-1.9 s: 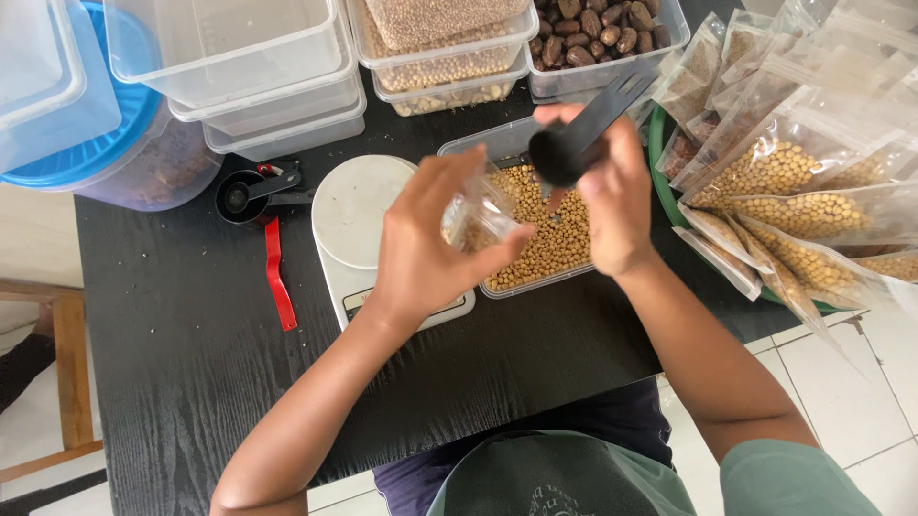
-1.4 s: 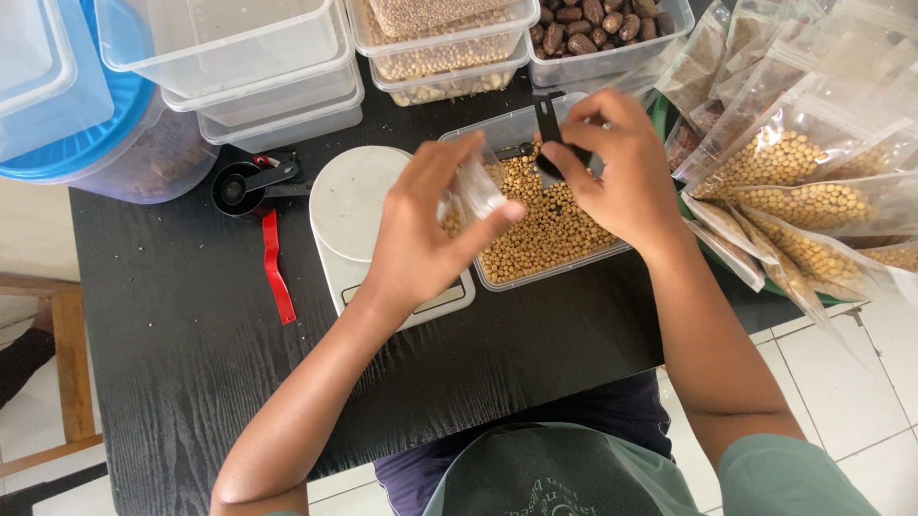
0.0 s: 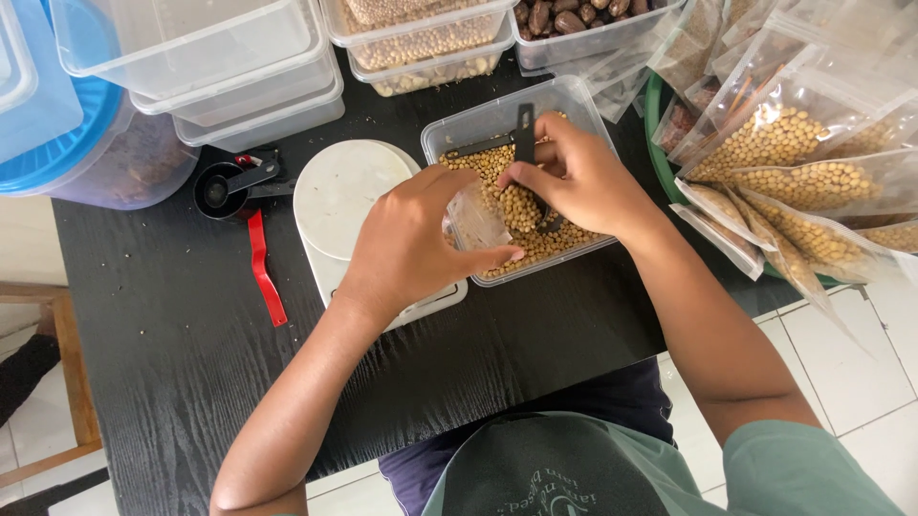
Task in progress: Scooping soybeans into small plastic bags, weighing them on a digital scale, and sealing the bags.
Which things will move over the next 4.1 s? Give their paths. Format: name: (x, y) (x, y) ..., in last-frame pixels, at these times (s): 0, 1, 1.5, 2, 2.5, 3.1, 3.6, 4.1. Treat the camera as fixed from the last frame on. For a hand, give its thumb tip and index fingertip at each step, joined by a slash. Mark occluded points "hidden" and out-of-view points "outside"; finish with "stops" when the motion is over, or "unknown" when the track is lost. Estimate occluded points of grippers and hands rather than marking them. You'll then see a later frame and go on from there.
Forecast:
small clear zip bag of soybeans: (470, 221) (479, 213) (484, 215) (485, 215) (484, 210) (472, 208) (476, 210) (396, 211)
large black measuring scoop: (524, 172) (545, 147) (546, 155) (545, 174) (537, 181) (517, 201) (546, 185) (552, 159)
left hand: (515, 256)/(479, 175) (530, 230)/(478, 158) (533, 233)/(480, 163) (535, 235)/(485, 163) (521, 222)/(476, 148) (525, 217)/(463, 137) (532, 232)/(467, 133) (296, 172)/(409, 94)
right hand: (507, 170)/(515, 160) (529, 133)/(558, 134) (525, 148)/(555, 146) (532, 166)/(560, 159) (522, 190)/(564, 184) (511, 222)/(550, 225) (543, 221)/(572, 213) (540, 152)/(541, 114)

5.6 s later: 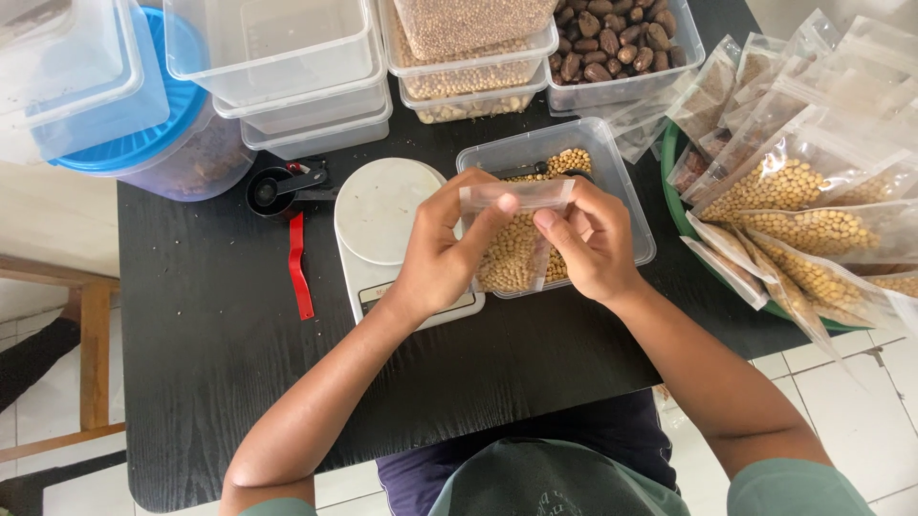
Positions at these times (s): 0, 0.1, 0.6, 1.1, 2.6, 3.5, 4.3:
small clear zip bag of soybeans: (514, 236) (517, 235) (531, 237) (532, 238) (388, 208) stops
left hand: (508, 199)/(526, 204) (499, 198)/(518, 195) (514, 208)/(515, 223) (529, 219)/(528, 218) (397, 285)/(394, 261) (354, 275)/(348, 230) (346, 251)/(352, 247)
right hand: (542, 213)/(526, 197) (548, 203)/(529, 186) (542, 212)/(535, 204) (551, 206)/(542, 204) (439, 257)/(414, 237) (438, 259)/(421, 216) (439, 253)/(431, 247)

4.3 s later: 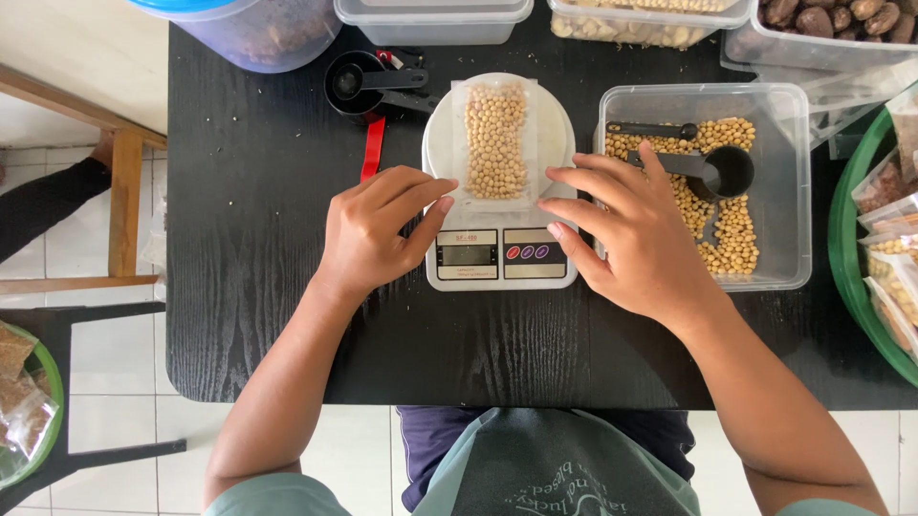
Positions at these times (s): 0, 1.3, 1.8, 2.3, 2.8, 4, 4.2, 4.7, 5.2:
left hand: (444, 192)/(452, 189) (404, 178)/(453, 169) (438, 187)/(538, 176) (460, 192)/(553, 178) (464, 203)/(549, 191) (462, 203)/(553, 183) (466, 208)/(552, 186) stops

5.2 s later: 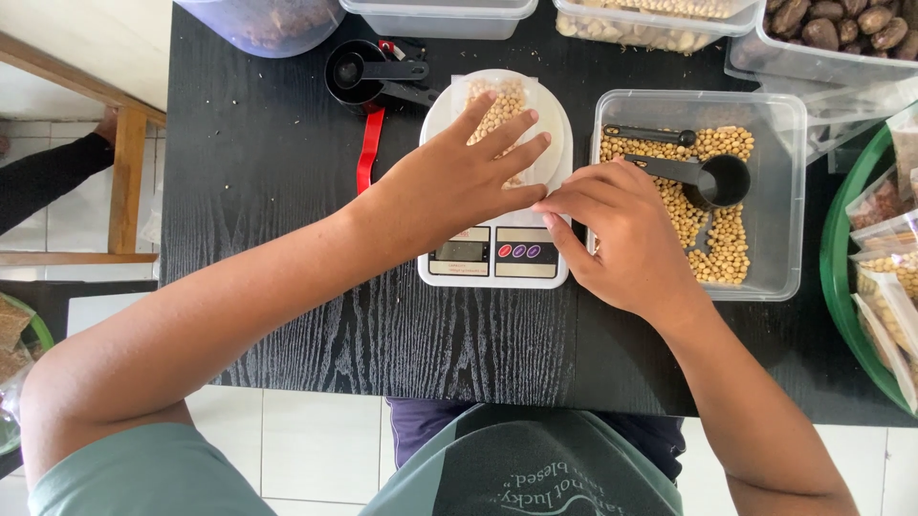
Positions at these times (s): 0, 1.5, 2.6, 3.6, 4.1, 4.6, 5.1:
left hand: (459, 205)/(542, 188) (496, 168)/(541, 184) (458, 168)/(460, 153) (417, 194)/(461, 175) (431, 188)/(447, 177) (429, 195)/(446, 179) (459, 191)/(446, 179)

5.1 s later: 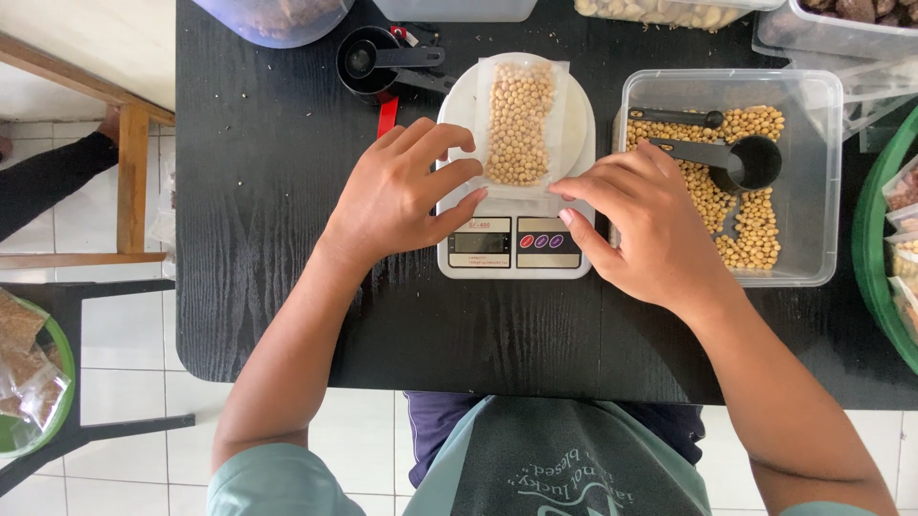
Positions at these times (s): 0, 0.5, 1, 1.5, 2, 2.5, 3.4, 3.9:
small clear zip bag of soybeans: (519, 126) (519, 126) (522, 127) (625, 248) (682, 205) (650, 149) (624, 160) (608, 144)
left hand: (486, 184)/(473, 172) (443, 176)/(479, 169) (469, 158)/(479, 164) (602, 288)/(621, 222) (758, 349)/(850, 74) (705, 268)/(775, 60) (687, 254)/(752, 97) (659, 235)/(711, 73)
right hand: (564, 210)/(556, 193) (564, 209)/(556, 194) (561, 212)/(565, 183) (714, 183)/(710, 190) (754, 154)/(854, 107) (751, 132)/(763, 109) (697, 152)/(706, 138) (673, 132)/(679, 131)

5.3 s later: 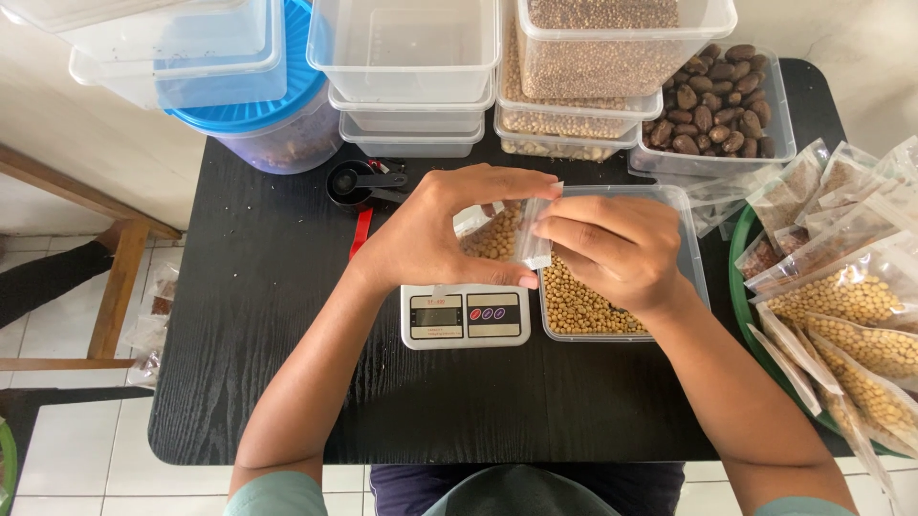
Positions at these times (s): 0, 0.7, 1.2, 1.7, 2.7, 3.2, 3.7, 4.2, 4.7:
small clear zip bag of soybeans: (505, 232) (499, 232) (515, 224) (524, 227) (524, 240) (525, 240) (527, 236) (526, 234) (517, 235)
small black measuring spoon: hidden hidden hidden (596, 219) (590, 225) (591, 228) (613, 207) (568, 230) (614, 216)
left hand: (537, 290)/(557, 192) (531, 288)/(551, 192) (541, 273)/(549, 181) (544, 268)/(545, 186) (546, 281)/(544, 206) (550, 281)/(546, 207) (547, 267)/(535, 203) (562, 270)/(540, 202) (538, 269)/(532, 201)
right hand: (541, 216)/(541, 225) (540, 224)/(537, 231) (545, 245)/(565, 254) (585, 214)/(572, 210) (603, 217)/(600, 206) (609, 222)/(594, 213) (643, 201)/(633, 188) (611, 241)/(593, 229) (625, 217)/(621, 208)

